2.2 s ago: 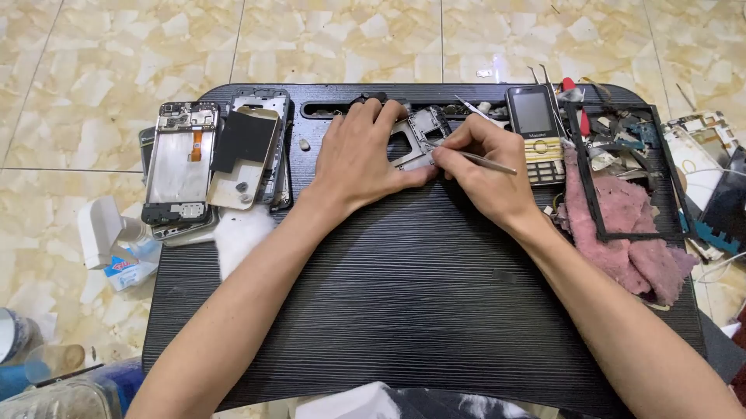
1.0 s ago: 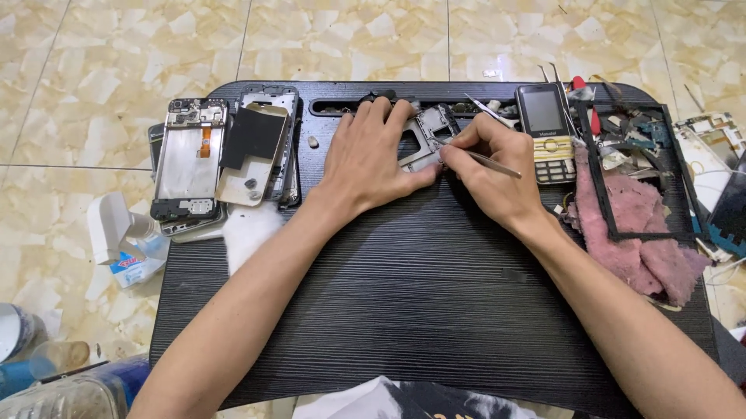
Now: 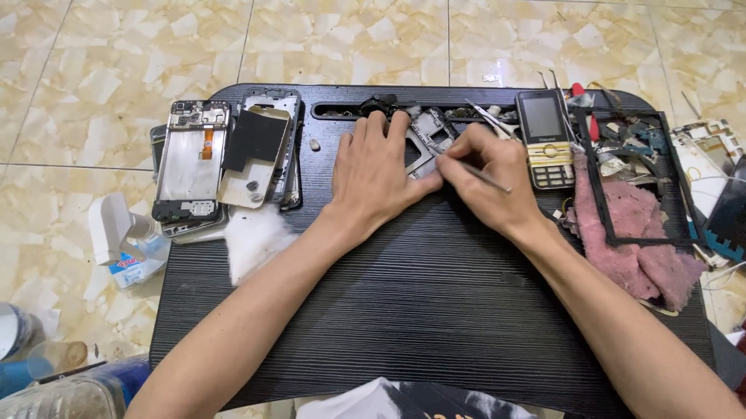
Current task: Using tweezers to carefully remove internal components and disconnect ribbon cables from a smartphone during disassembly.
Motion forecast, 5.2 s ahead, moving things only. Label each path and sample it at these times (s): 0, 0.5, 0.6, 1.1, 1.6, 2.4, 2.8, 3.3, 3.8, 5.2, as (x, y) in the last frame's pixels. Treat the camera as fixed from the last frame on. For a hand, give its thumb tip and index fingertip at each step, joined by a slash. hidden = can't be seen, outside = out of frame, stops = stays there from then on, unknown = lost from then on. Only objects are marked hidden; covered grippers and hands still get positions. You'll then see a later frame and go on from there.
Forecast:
silver and black smartphone midframe: (409, 152) (411, 152) (411, 152) (411, 152) (409, 153) (408, 152) (408, 150) (403, 174) stops
straight metal tweezers: (474, 171) (472, 170) (482, 163) (478, 165) (474, 164) (481, 156) (482, 157) (481, 153) stops
left hand: (443, 174)/(405, 131) (450, 173)/(405, 128) (448, 171)/(406, 127) (448, 174)/(406, 129) (446, 173)/(406, 129) (445, 171)/(404, 131) (445, 169)/(403, 123) (425, 190)/(393, 154) (356, 368)/(358, 308) (316, 266)/(317, 254)
right hand: (443, 158)/(448, 156) (446, 156)/(452, 154) (455, 151)/(457, 149) (447, 151)/(453, 154) (444, 152)/(452, 152) (443, 144)/(454, 143) stops

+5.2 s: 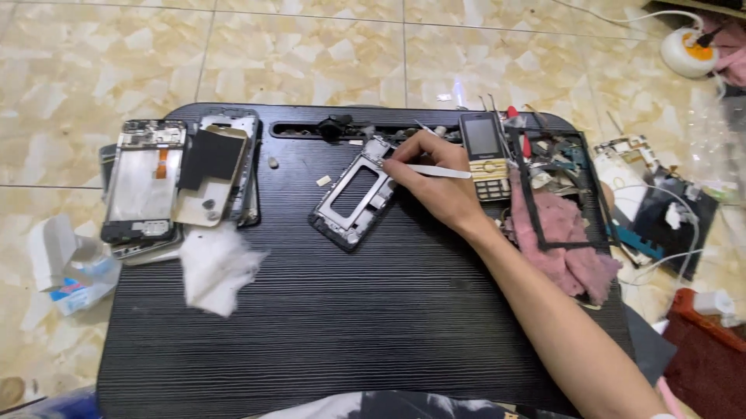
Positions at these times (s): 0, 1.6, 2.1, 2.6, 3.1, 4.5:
silver and black smartphone midframe: (354, 193) (354, 193) (354, 193) (366, 176) (382, 192) (381, 187)
straight metal tweezers: (425, 170) (427, 170) (427, 170) (447, 159) (459, 160) (441, 161)
right hand: (389, 164)/(395, 162) (388, 165)/(394, 163) (389, 168)/(396, 163) (402, 159)/(418, 154) (413, 156)/(434, 154) (397, 158)/(416, 158)

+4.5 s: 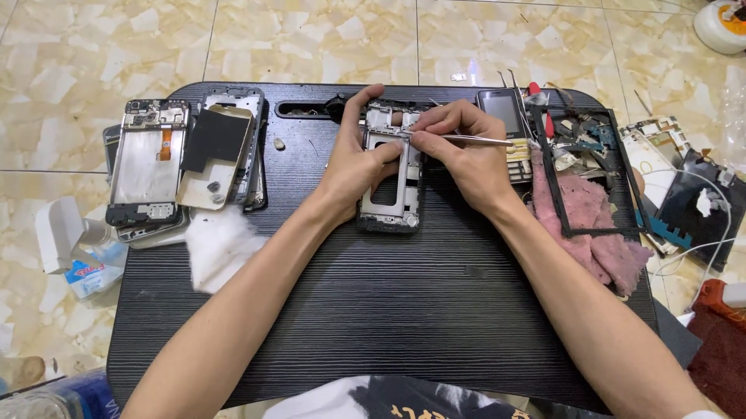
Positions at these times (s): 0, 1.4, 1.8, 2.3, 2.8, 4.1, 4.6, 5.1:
left hand: (401, 147)/(381, 86) (403, 149)/(381, 93) (400, 148)/(375, 94) (401, 148)/(382, 94) (403, 148)/(384, 91) (408, 152)/(393, 97) (406, 150)/(394, 96) (411, 146)/(391, 89)

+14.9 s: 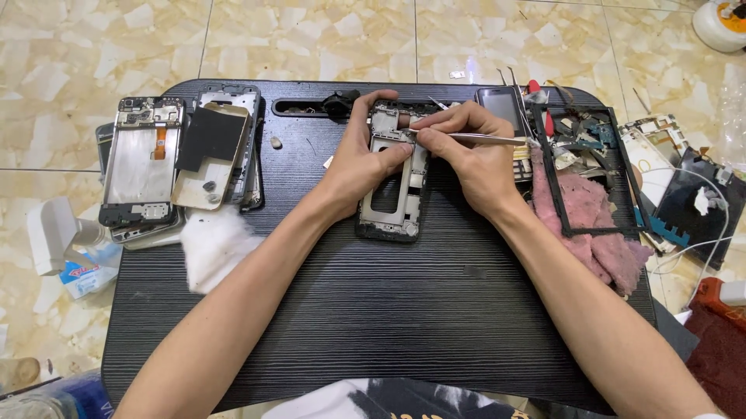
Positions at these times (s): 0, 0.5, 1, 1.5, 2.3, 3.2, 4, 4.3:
silver and black smartphone midframe: (394, 171) (393, 173) (394, 173) (392, 174) (390, 177) (382, 181) stops
left hand: (409, 153)/(395, 96) (407, 152)/(393, 98) (408, 156)/(395, 100) (406, 154)/(393, 100) (404, 161)/(401, 106) (403, 168)/(406, 113) stops

